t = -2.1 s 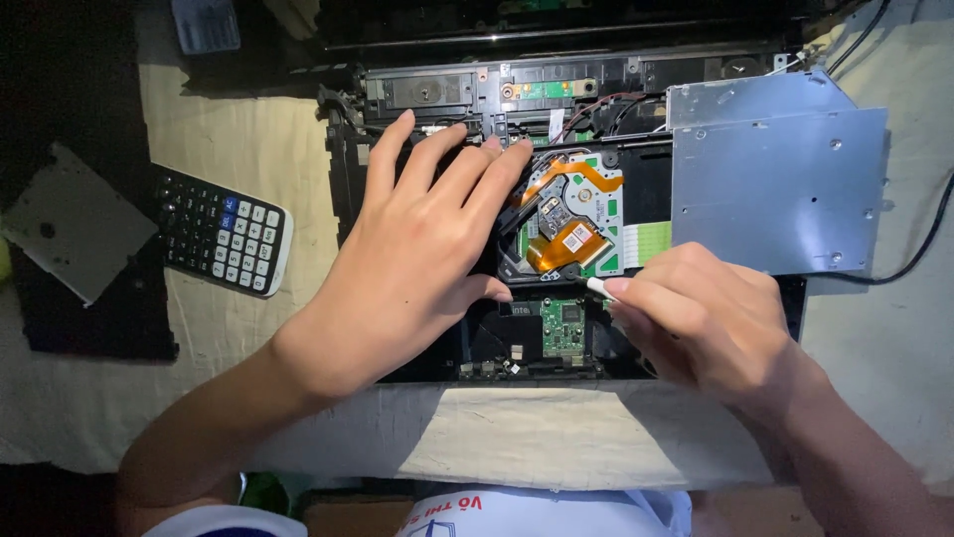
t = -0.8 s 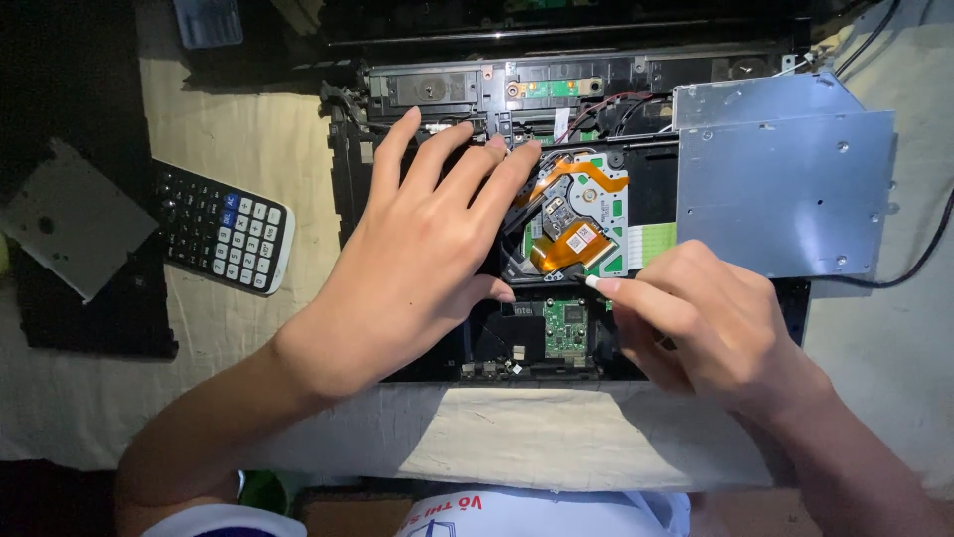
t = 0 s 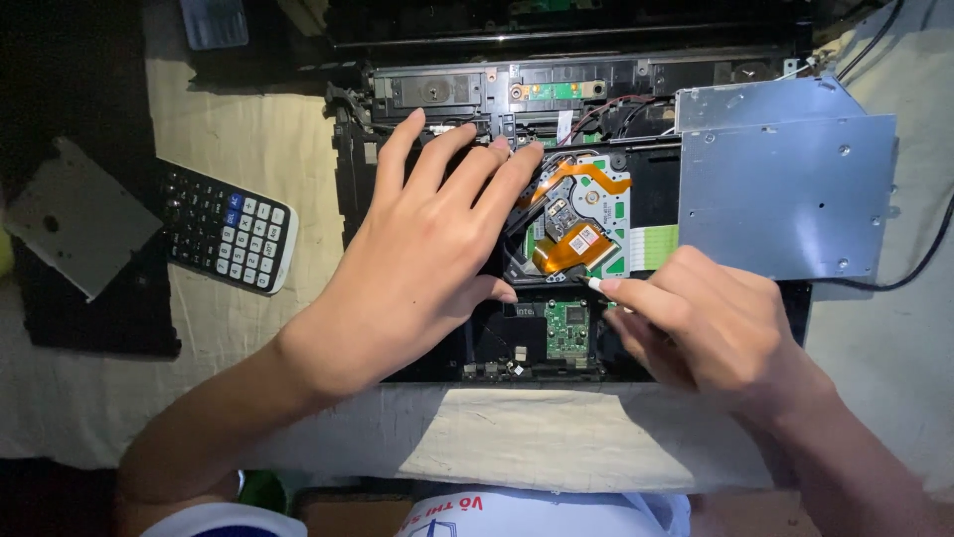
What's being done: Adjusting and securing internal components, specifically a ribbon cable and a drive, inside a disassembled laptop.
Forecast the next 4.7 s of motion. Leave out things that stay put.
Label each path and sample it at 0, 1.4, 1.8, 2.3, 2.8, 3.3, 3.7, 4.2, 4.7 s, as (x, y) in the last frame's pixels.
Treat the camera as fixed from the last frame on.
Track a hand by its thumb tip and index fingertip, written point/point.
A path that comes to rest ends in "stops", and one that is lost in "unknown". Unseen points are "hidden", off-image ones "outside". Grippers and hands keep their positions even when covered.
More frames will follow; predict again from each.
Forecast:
small white stick tool: (599, 286) (601, 286) (603, 288) (620, 288) (726, 183) hidden hidden hidden (628, 147)
left hand: (506, 290)/(532, 149) (509, 291)/(532, 151) (511, 294)/(533, 156) (506, 290)/(528, 152) (529, 280)/(547, 143) (508, 290)/(525, 148) (511, 296)/(530, 153) stops
right hand: (620, 307)/(609, 282) (627, 304)/(608, 283) (625, 305)/(616, 285) (633, 302)/(621, 281) (705, 176)/(701, 149) (632, 166)/(689, 169) (641, 156)/(685, 161) (634, 161)/(692, 171) (630, 172)/(600, 112)

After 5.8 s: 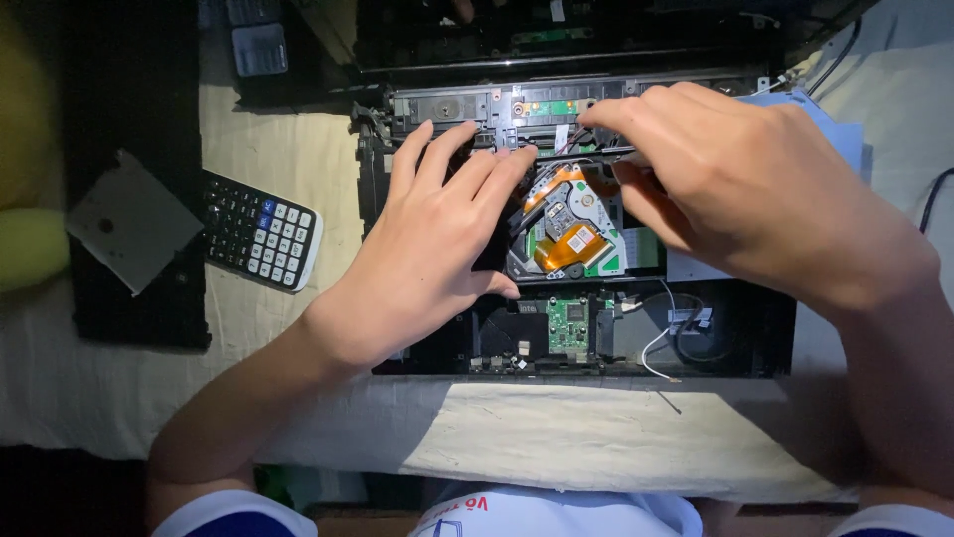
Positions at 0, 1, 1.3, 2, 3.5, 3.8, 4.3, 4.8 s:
small white stick tool: (620, 155) (553, 193) (534, 204) (540, 198) hidden (541, 198) (536, 201) hidden
right hand: (627, 178)/(595, 117) (554, 239)/(611, 219) (577, 219)/(566, 199) (576, 208)/(573, 205) (622, 220)/(604, 233) (609, 212)/(576, 219) (583, 220)/(569, 213) (584, 215)/(591, 211)

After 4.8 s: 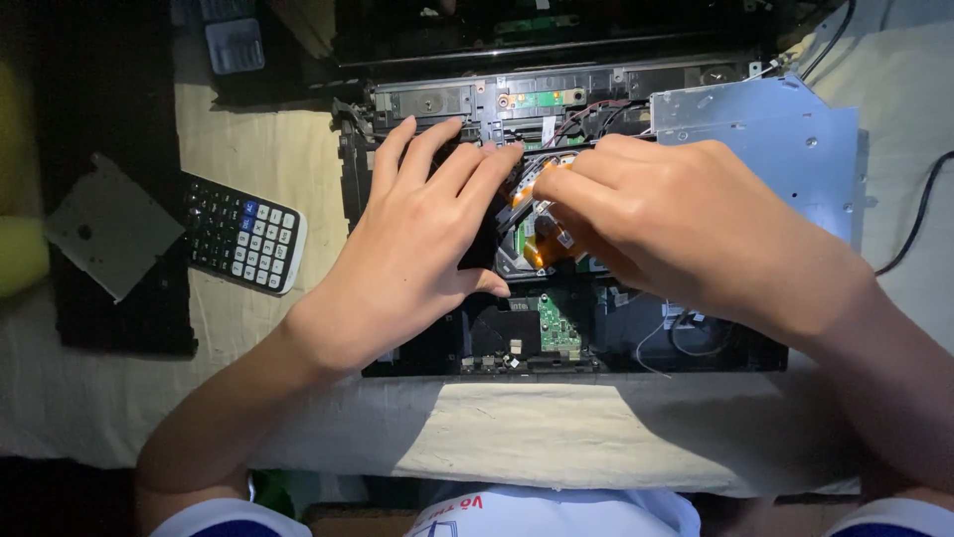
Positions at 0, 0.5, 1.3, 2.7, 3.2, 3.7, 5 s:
right hand: (571, 210)/(577, 207) (560, 211)/(589, 213) (549, 214)/(580, 207) (580, 228)/(543, 201) (559, 238)/(547, 220) (567, 225)/(538, 208) (560, 227)/(575, 235)

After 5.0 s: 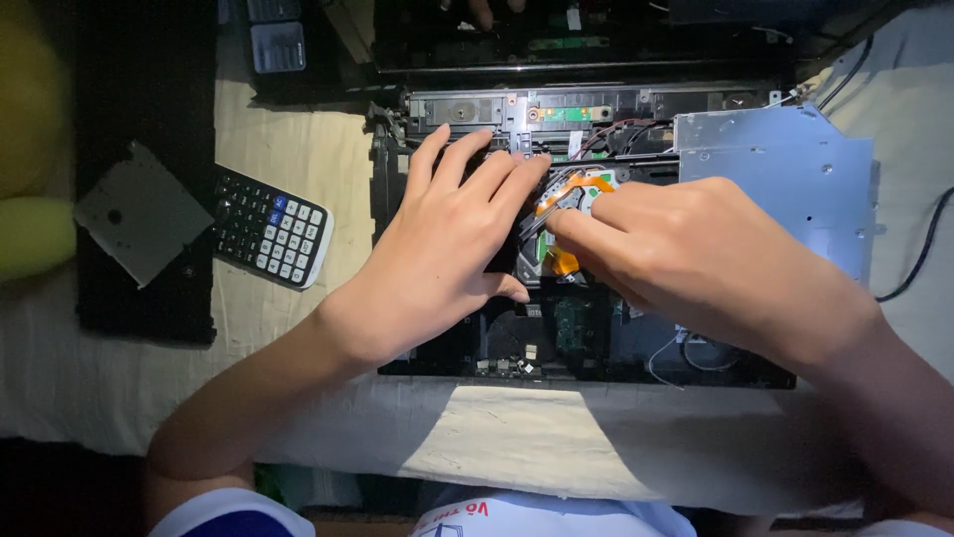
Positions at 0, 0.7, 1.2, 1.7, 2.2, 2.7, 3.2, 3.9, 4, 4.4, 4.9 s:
right hand: (585, 235)/(599, 243) (612, 233)/(621, 254) (588, 234)/(596, 243) (595, 240)/(590, 241) (597, 250)/(576, 226) (592, 242)/(575, 228) (580, 248)/(581, 236) (588, 231)/(586, 222) (582, 238)/(593, 230) (581, 230)/(592, 223) (596, 232)/(569, 217)

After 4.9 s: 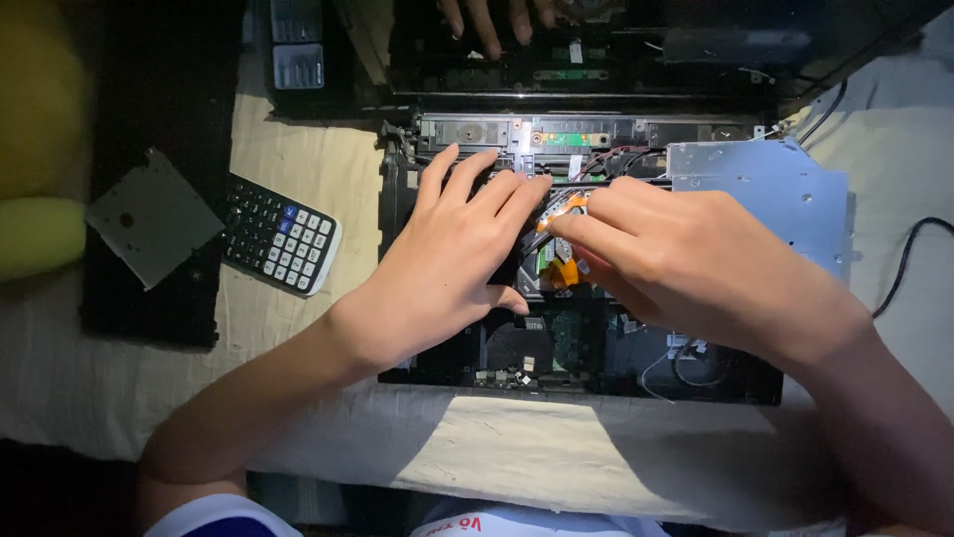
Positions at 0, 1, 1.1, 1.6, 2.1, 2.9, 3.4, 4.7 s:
right hand: (593, 250)/(568, 235) (613, 270)/(562, 237) (590, 253)/(570, 235) (589, 257)/(569, 228) (586, 251)/(578, 228) (589, 253)/(569, 232) (602, 265)/(571, 238) (593, 251)/(614, 259)

